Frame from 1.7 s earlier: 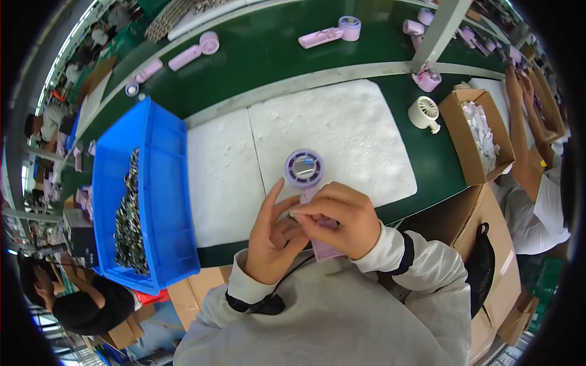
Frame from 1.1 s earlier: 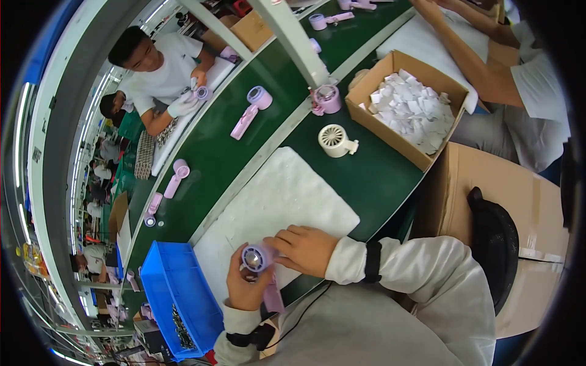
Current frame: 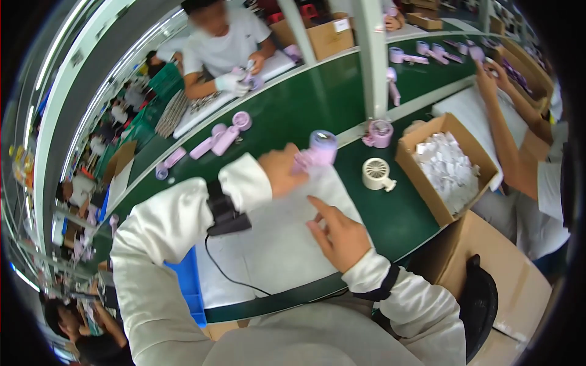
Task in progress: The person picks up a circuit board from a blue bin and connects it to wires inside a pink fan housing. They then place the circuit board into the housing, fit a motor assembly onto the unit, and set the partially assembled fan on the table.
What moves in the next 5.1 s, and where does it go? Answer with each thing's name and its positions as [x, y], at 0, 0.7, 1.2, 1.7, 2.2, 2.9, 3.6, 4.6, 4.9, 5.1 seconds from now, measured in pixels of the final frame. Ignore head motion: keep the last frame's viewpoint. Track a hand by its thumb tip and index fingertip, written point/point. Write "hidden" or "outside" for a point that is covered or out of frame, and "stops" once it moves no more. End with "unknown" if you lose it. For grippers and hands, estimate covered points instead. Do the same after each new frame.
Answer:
pink handheld fan housing: [314, 155] [301, 236] [315, 235] stops
left hand: [305, 179]/[294, 157] [294, 260]/[290, 255] [109, 206]/[125, 181] [180, 309]/[166, 262] [184, 305]/[178, 260] [184, 299]/[177, 260] [184, 298]/[179, 263] [185, 298]/[177, 264] [190, 296]/[178, 256] [187, 293]/[179, 251]
right hand: [306, 232]/[309, 209] [297, 246]/[290, 235] [293, 259]/[290, 254] [301, 255]/[297, 251] [302, 257]/[299, 252] [301, 259]/[298, 254] [322, 237]/[319, 232] [316, 240]/[314, 233] [324, 237]/[322, 231] [323, 234]/[322, 229]

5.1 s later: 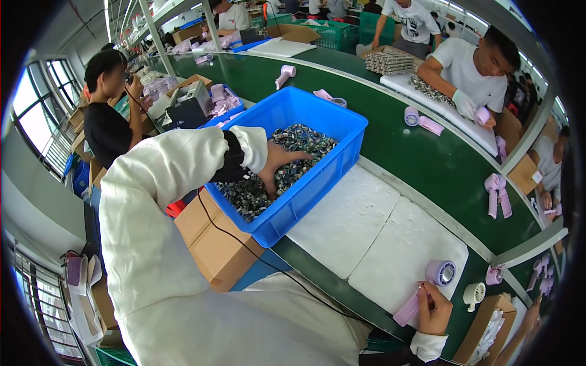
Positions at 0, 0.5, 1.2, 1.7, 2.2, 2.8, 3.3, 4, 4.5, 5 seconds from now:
pink handheld fan housing: [422, 121] [422, 121] [422, 121] [422, 121] [422, 121] [422, 121] [422, 121] [422, 121] [422, 121] [479, 160]
handful of small green circuit boards: hidden hidden hidden hidden [278, 171] [275, 159] [351, 125] [388, 223] stops
left hand: [272, 194]/[309, 160] [270, 197]/[307, 166] [266, 196]/[300, 167] [259, 201]/[294, 174] [260, 197]/[293, 169] [264, 177]/[284, 155] [333, 140]/[362, 117] [363, 225]/[402, 224] [444, 147]/[446, 131] [446, 141]/[446, 120]

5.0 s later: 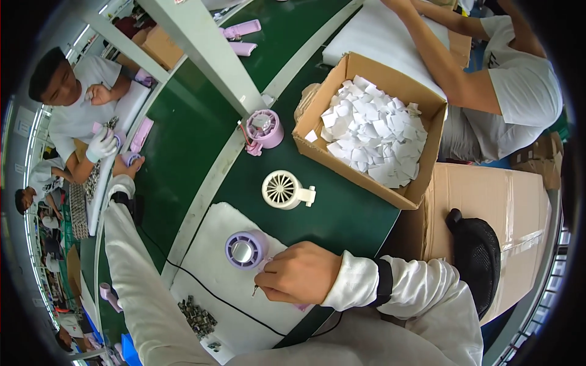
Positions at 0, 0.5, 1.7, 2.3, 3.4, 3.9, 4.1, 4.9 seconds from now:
pink handheld fan housing: [266, 265] [266, 265] [266, 265] [266, 265] [266, 265] [266, 265] [266, 265] [282, 274]
pink handheld fan housing: [136, 147] [146, 283] [221, 297] stops
small green circuit board: [214, 347] [214, 347] [214, 347] [218, 343] [240, 330] [250, 309] [249, 313] [251, 314]
left hand: [141, 158]/[123, 153] [135, 263]/[134, 227] [269, 303]/[266, 300] [238, 339]/[226, 332] [233, 328]/[228, 314] [259, 308]/[248, 289] [260, 310]/[251, 293] [266, 310]/[253, 299]
right hand: [270, 288]/[275, 282] [272, 275]/[268, 269] [277, 284]/[272, 280] [279, 288]/[273, 282] [272, 300]/[269, 297] [275, 302]/[268, 300] [275, 302]/[268, 300] [279, 302]/[275, 301]

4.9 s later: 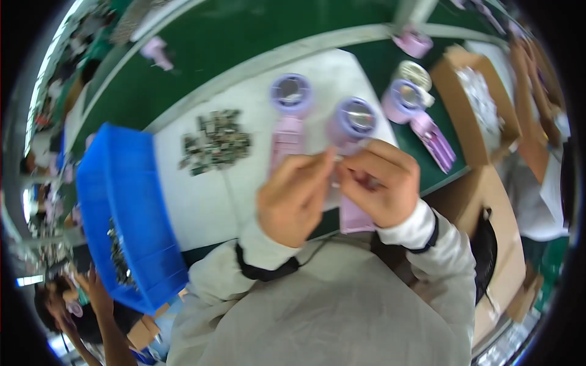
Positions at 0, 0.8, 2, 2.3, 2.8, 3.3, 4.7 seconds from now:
pink handheld fan housing: [354, 156] [359, 154] [356, 160] [357, 160] [356, 161] [351, 156] [413, 64]
left hand: [324, 178]/[337, 150] [337, 161]/[343, 138] [328, 175]/[336, 150] [327, 173]/[336, 149] [327, 175]/[337, 152] [320, 176]/[333, 152] [223, 184]/[213, 165]
right hand: [348, 176]/[349, 170] [358, 170]/[354, 163] [356, 168]/[356, 155] [358, 165]/[360, 155] [360, 168]/[362, 161] [352, 168]/[354, 160] [418, 51]/[404, 45]

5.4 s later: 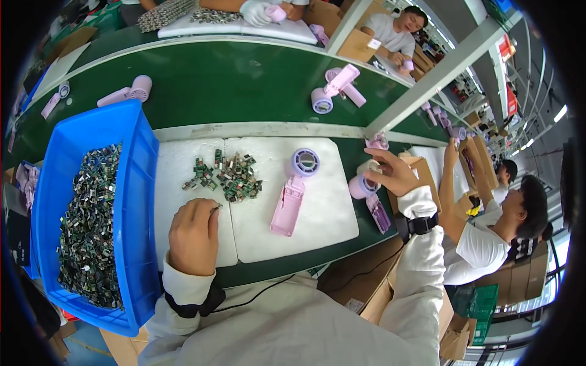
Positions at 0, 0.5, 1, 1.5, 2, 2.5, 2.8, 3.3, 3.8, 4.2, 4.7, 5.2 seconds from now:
pink fan housing with purple handle: [371, 199] [369, 197] [331, 218] [326, 220] [327, 219] [328, 222] [328, 224] [327, 223] [326, 226] [327, 226] [324, 226] [323, 219]
small green circuit board: [219, 205] [262, 235] [324, 265] [292, 224] [304, 226] [307, 228] [301, 223] [307, 224] [311, 231] [310, 233] [311, 238] [306, 223]
left hand: [214, 218]/[214, 207] [257, 242]/[264, 223] [314, 268]/[325, 257] [292, 232]/[295, 217] [307, 235]/[307, 218] [307, 233]/[306, 219] [306, 230]/[304, 215] [306, 234]/[309, 214] [302, 235]/[312, 221] [303, 237]/[311, 224] [301, 243]/[312, 232] [301, 232]/[308, 216]
right hand: [367, 177]/[366, 147] [367, 203]/[367, 168] [335, 210]/[352, 192] [316, 238]/[321, 226] [323, 235]/[321, 224] [321, 233]/[320, 225] [318, 236]/[320, 227] [318, 235]/[320, 225] [318, 240]/[318, 230] [319, 240]/[318, 230] [320, 243]/[321, 235] [319, 235]/[320, 225]

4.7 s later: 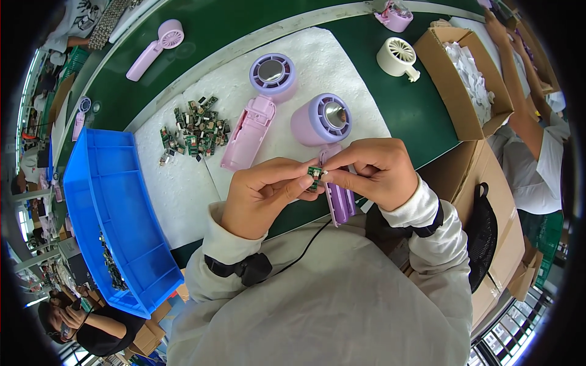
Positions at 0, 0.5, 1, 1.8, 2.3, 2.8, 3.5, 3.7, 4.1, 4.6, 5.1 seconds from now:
pink fan housing with purple handle: [331, 154] [326, 143] [330, 141] [327, 145] [330, 148] [332, 148] [331, 148] [334, 147] [333, 148] [334, 147] [342, 158]
small green circuit board: [315, 175] [302, 155] [309, 158] [315, 158] [319, 163] [319, 161] [313, 156] [312, 159] [314, 153] [323, 155] [303, 157]
left hand: [301, 185]/[314, 165] [299, 169]/[304, 145] [302, 169]/[306, 146] [299, 169]/[308, 148] [301, 175]/[313, 153] [304, 179]/[315, 154] [311, 175]/[311, 138] [323, 179]/[323, 136] [301, 169]/[305, 144] [309, 172]/[319, 148] [318, 187]/[305, 128]
right hand: [330, 179]/[328, 167] [326, 168]/[322, 154] [333, 165]/[331, 152] [331, 166]/[330, 154] [339, 171]/[333, 158] [333, 170]/[331, 158] [328, 171]/[330, 160] [328, 168]/[330, 156] [328, 168]/[330, 154] [330, 169]/[334, 157] [339, 179]/[350, 161]

